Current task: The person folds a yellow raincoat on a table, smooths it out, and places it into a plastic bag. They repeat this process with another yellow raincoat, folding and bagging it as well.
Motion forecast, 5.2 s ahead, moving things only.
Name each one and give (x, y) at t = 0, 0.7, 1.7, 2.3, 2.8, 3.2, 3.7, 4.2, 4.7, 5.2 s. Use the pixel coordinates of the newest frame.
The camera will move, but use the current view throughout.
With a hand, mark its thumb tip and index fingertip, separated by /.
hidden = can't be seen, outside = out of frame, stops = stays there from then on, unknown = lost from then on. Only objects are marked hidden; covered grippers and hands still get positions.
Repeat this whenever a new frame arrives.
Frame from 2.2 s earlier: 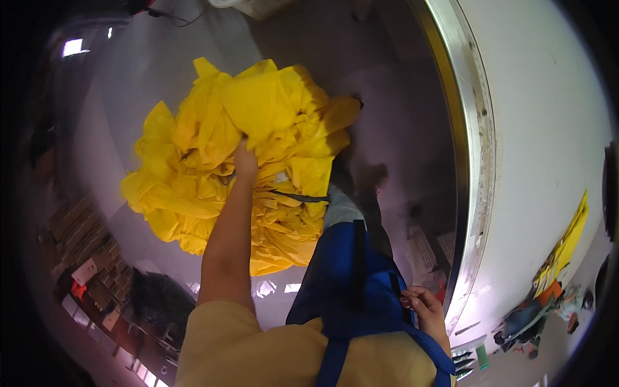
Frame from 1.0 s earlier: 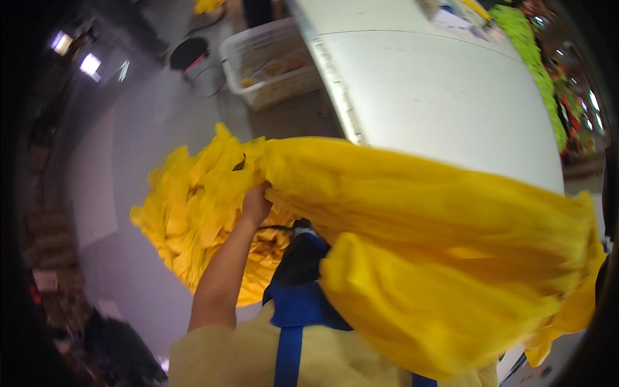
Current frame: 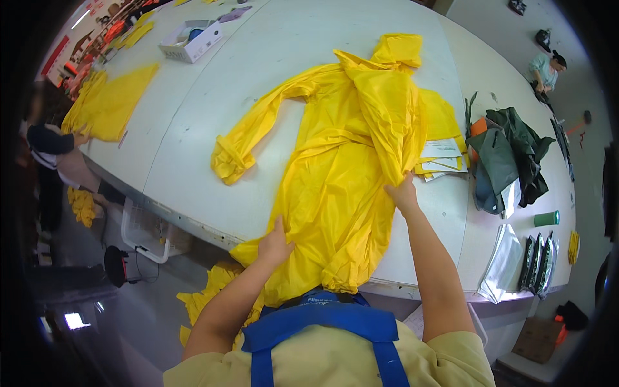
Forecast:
yellow raincoat: (343, 164) (432, 18) (343, 115) (326, 101) (333, 108) (345, 120) (341, 122) (343, 126) (349, 126) (360, 139)
left hand: (294, 244)/(278, 216) (398, 35)/(392, 17) (280, 205)/(286, 204) (306, 246)/(336, 236) (326, 206)/(337, 198) (338, 227)/(347, 215) (351, 221)/(349, 203) (349, 277)/(354, 253) (291, 246)/(295, 242) (296, 240)/(294, 239)

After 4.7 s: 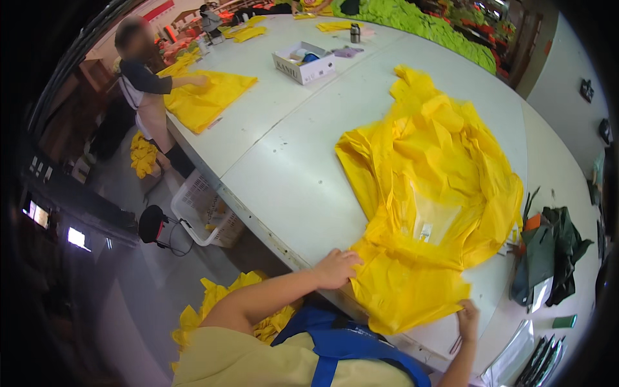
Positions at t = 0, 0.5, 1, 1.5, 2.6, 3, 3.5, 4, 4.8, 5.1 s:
yellow raincoat: (430, 193) (437, 207) (432, 220) (426, 220) (429, 211) (428, 214) (430, 215) (427, 210) stops
left hand: (345, 281)/(349, 278) (354, 277)/(352, 276) (342, 285)/(341, 282) (350, 290)/(348, 286) (390, 314)/(401, 294) (392, 306)/(406, 298) (396, 282)/(406, 261) (386, 298)/(400, 286) (398, 273)/(393, 267) (399, 274)/(394, 273)
right hand: (458, 307)/(457, 307) (404, 323)/(419, 307) (395, 349)/(394, 343) (399, 312)/(403, 300) (412, 245)/(413, 248) (449, 309)/(462, 308) (398, 304)/(399, 289) (402, 317)/(403, 304) (450, 313)/(463, 311) (455, 337)/(461, 332)

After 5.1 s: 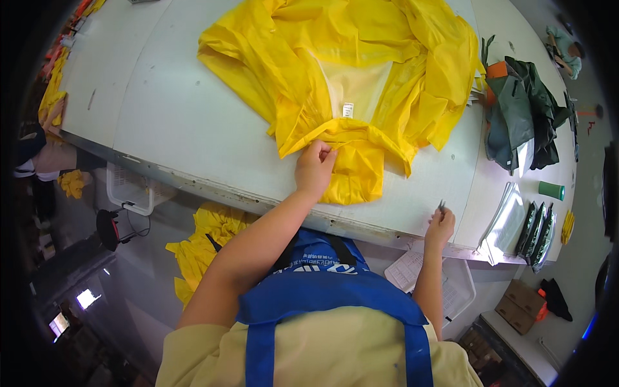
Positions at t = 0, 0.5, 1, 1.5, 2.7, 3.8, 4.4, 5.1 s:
yellow raincoat: (343, 66) (343, 71) (339, 71) (340, 67) (343, 32) (333, 29) (340, 51) (354, 49)
small thread snips: (442, 210) (358, 160) (350, 161) (432, 206) (448, 231) stops
left hand: (335, 152)/(329, 153) (332, 161)/(330, 158) (335, 165)/(333, 163) (341, 195)/(344, 176) (344, 157)/(342, 151) (336, 147)/(336, 140) (325, 158)/(323, 153) (320, 159)/(319, 154)
right hand: (435, 211)/(441, 204) (354, 163)/(365, 162) (347, 167)/(359, 164) (415, 203)/(431, 192) (355, 165)/(357, 154) (363, 164)/(365, 145) (366, 163)/(367, 158) (367, 174)/(366, 164)

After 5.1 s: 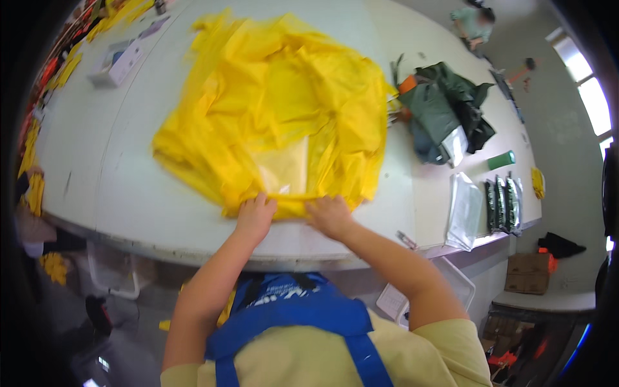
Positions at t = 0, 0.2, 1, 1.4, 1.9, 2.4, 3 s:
yellow raincoat: (280, 116) (273, 127) (274, 139) (274, 141) (275, 147) stops
left hand: (274, 213)/(272, 208) (268, 217)/(274, 203) (261, 218)/(262, 212) (295, 223)/(297, 216) (307, 225)/(315, 213) (317, 219)/(316, 212) (317, 220)/(313, 219)
right hand: (316, 215)/(313, 207) (319, 213)/(315, 204) (313, 210)/(317, 210) (316, 216)/(314, 211) (332, 214)/(330, 209) (328, 215)/(329, 208) (322, 221)/(325, 216)

